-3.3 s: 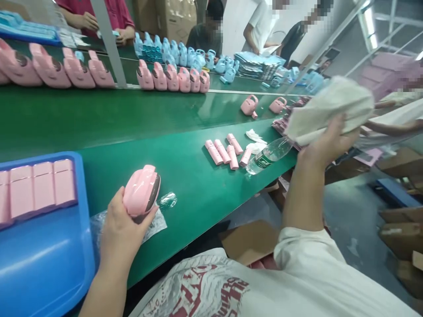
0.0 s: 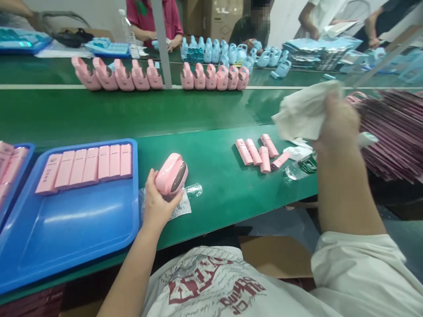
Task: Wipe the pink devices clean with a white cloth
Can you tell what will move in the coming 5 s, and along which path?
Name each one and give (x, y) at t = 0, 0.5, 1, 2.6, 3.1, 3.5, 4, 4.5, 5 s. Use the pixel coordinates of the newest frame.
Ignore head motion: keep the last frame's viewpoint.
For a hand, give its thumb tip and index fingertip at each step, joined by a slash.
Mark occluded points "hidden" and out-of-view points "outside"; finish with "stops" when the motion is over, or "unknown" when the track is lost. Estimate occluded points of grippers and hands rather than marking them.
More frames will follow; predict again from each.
pink speaker with handle: (171, 175) (149, 181) (159, 180) (167, 183) (157, 183) (179, 189) (170, 192) (143, 193) (165, 188)
white cloth: (305, 111) (180, 171) (184, 160) (184, 160) (174, 164) (185, 162) (182, 164) (155, 145) (176, 159)
left hand: (182, 191)/(152, 169) (180, 194)/(159, 176) (181, 193)/(160, 176) (186, 203)/(156, 178) (176, 199)/(148, 179) (188, 211)/(162, 182) (188, 203)/(165, 184) (163, 198)/(149, 181) (157, 181)/(176, 178)
right hand: (330, 95)/(320, 99) (162, 208)/(161, 182) (173, 190)/(176, 162) (184, 192)/(171, 168) (185, 181)/(171, 162) (205, 159)/(181, 167) (190, 181)/(181, 174) (175, 204)/(167, 181) (187, 186)/(184, 160)

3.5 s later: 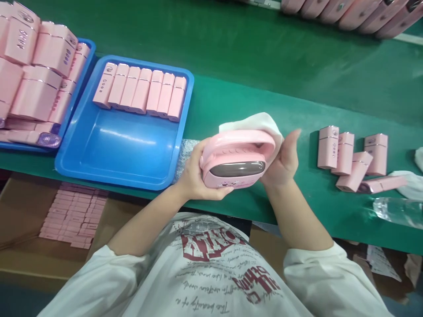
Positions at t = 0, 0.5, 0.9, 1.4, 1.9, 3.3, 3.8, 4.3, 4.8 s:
pink speaker with handle: (236, 160) (226, 160) (207, 151) (261, 163) hidden (243, 10) (266, 2) stops
white cloth: (256, 125) (259, 127) (244, 71) (260, 114) (226, 129) hidden hidden (254, 145) (261, 129)
pink stick microphone: (328, 147) (328, 147) (328, 147) (328, 147) (328, 147) (328, 147) (337, 119) (352, 70) (352, 70)
pink stick microphone: (177, 98) (177, 98) (177, 98) (177, 98) (177, 98) (177, 98) (174, 100) (170, 102) (214, 130)
left hand: (230, 189)/(216, 140) (231, 177)/(217, 144) (211, 161)/(197, 131) (207, 136)/(229, 142) (194, 136)/(224, 138) (234, 59)/(206, 40) (185, 93)/(182, 83) (180, 100)/(177, 96) (209, 138)/(221, 132)
right hand: (299, 133)/(245, 130) (257, 156)/(251, 142) (225, 177)/(235, 144) (251, 162)/(276, 121) (224, 184)/(234, 171) unknown

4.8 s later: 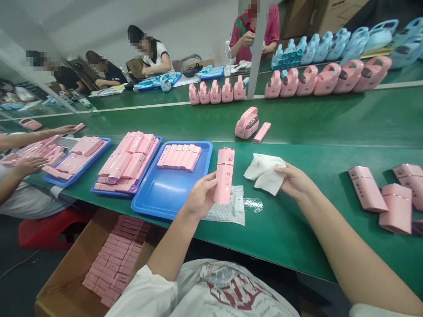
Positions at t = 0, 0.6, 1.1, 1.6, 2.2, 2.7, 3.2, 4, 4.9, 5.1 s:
white cloth: (266, 172) (266, 172) (249, 167) (263, 179) (262, 171) (239, 183) (293, 159) (285, 168) (257, 178) (259, 186)
pink stick microphone: (224, 175) (245, 189) (239, 196) (238, 185) (240, 191) hidden hidden (344, 165) stops
pink stick microphone: (195, 158) (195, 158) (195, 158) (195, 158) (195, 158) (195, 158) (195, 158) (201, 160) (254, 208) (258, 212)
left hand: (220, 179)/(229, 176) (247, 185)/(248, 193) (222, 171)/(247, 187) (245, 188)/(242, 189) (239, 178)/(257, 191) (240, 182)/(244, 180) (315, 194)/(316, 182) (204, 168)/(199, 167) (254, 199)/(271, 215) (258, 200)/(276, 219)
right hand: (274, 167)/(271, 160) (276, 160)/(261, 163) (248, 197)/(235, 183) (279, 160)/(265, 166) (275, 170)/(257, 175) (244, 203)/(231, 198) (312, 154)/(298, 157) (307, 155)/(298, 157) (276, 168)/(265, 181) (270, 175)/(265, 194)

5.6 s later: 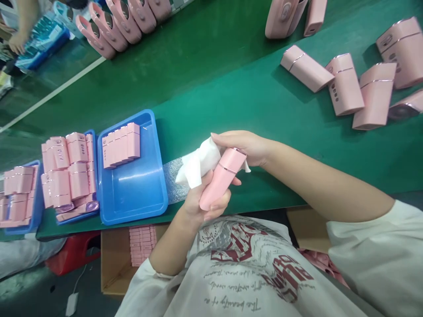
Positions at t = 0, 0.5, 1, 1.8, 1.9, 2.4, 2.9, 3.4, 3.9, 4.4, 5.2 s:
white cloth: (199, 163) (205, 163) (210, 161) (208, 117) (228, 114) (216, 143) (229, 197) (229, 197) (226, 195) (227, 196) (225, 194)
pink stick microphone: (222, 179) (223, 180) (231, 176) (195, 166) (191, 166) (188, 167) (214, 116) (280, 102) stops
left hand: (214, 169)/(240, 182) (217, 175)/(237, 171) (240, 180)/(242, 168) (172, 159)/(207, 158) (190, 171)/(204, 168) (173, 159)/(200, 162) (217, 128)/(217, 116) (264, 110)/(253, 101) (140, 152)/(127, 148) (128, 145)/(125, 132) (191, 130)/(192, 122)
right hand: (204, 135)/(209, 162) (201, 139)/(214, 160) (204, 125)/(214, 150) (214, 112)/(212, 124) (245, 86)/(234, 101) (217, 107)/(214, 131) (203, 196)/(219, 200) (206, 191)/(212, 197) (205, 189)/(216, 195) (206, 188)/(214, 196) (203, 186)/(218, 195)

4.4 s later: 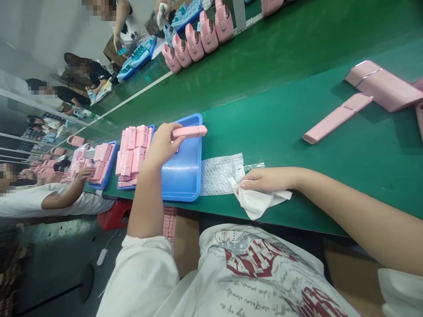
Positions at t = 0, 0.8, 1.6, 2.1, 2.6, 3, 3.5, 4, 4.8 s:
white cloth: (258, 200) (256, 196) (265, 143) (259, 135) (269, 114) (245, 128) (260, 144) (255, 156) (241, 135)
pink stick microphone: (189, 132) hidden (216, 156) (245, 152) (242, 151) (241, 161) (240, 152) (242, 158) (232, 165)
left hand: (183, 137)/(182, 128) (234, 133)/(237, 126) (215, 167)/(209, 162) (226, 153)/(240, 161) (226, 160)/(239, 167) (242, 172)/(245, 159) (237, 169)/(241, 164) (234, 167)/(253, 168) (219, 158)/(244, 169)
right hand: (238, 186)/(244, 197) (236, 184)/(248, 197) (274, 117)/(266, 122) (290, 99)/(252, 120) (280, 121)/(255, 119) (250, 157)/(232, 147) (267, 120)/(248, 132) (245, 146)/(241, 146) (245, 156)/(230, 147)

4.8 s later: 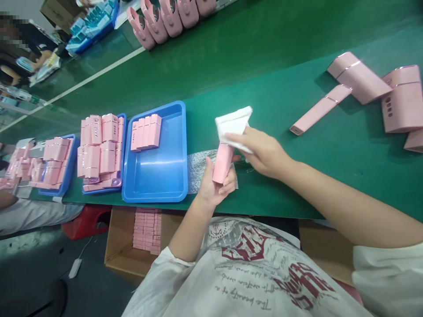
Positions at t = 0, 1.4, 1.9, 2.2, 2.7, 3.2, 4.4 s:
white cloth: (233, 127) (251, 172) (250, 182) (245, 181) (245, 181) (244, 178) (243, 150)
pink stick microphone: (223, 160) (241, 134) (315, 104) (307, 109) stops
pink stick microphone: (155, 131) (155, 131) (155, 131) (155, 131) (162, 132) (215, 126) (198, 143)
left hand: (207, 153)/(236, 165) (247, 146)/(238, 139) (309, 120)/(294, 115) (191, 115)/(185, 111) (164, 142)/(156, 138) (215, 131)/(215, 125) (193, 145)/(185, 138)
right hand: (238, 150)/(221, 140) (243, 160)/(248, 168) (238, 173)/(230, 171) (236, 174)/(241, 179) (235, 175)/(238, 179) (237, 170)/(234, 177) (244, 131)/(234, 133)

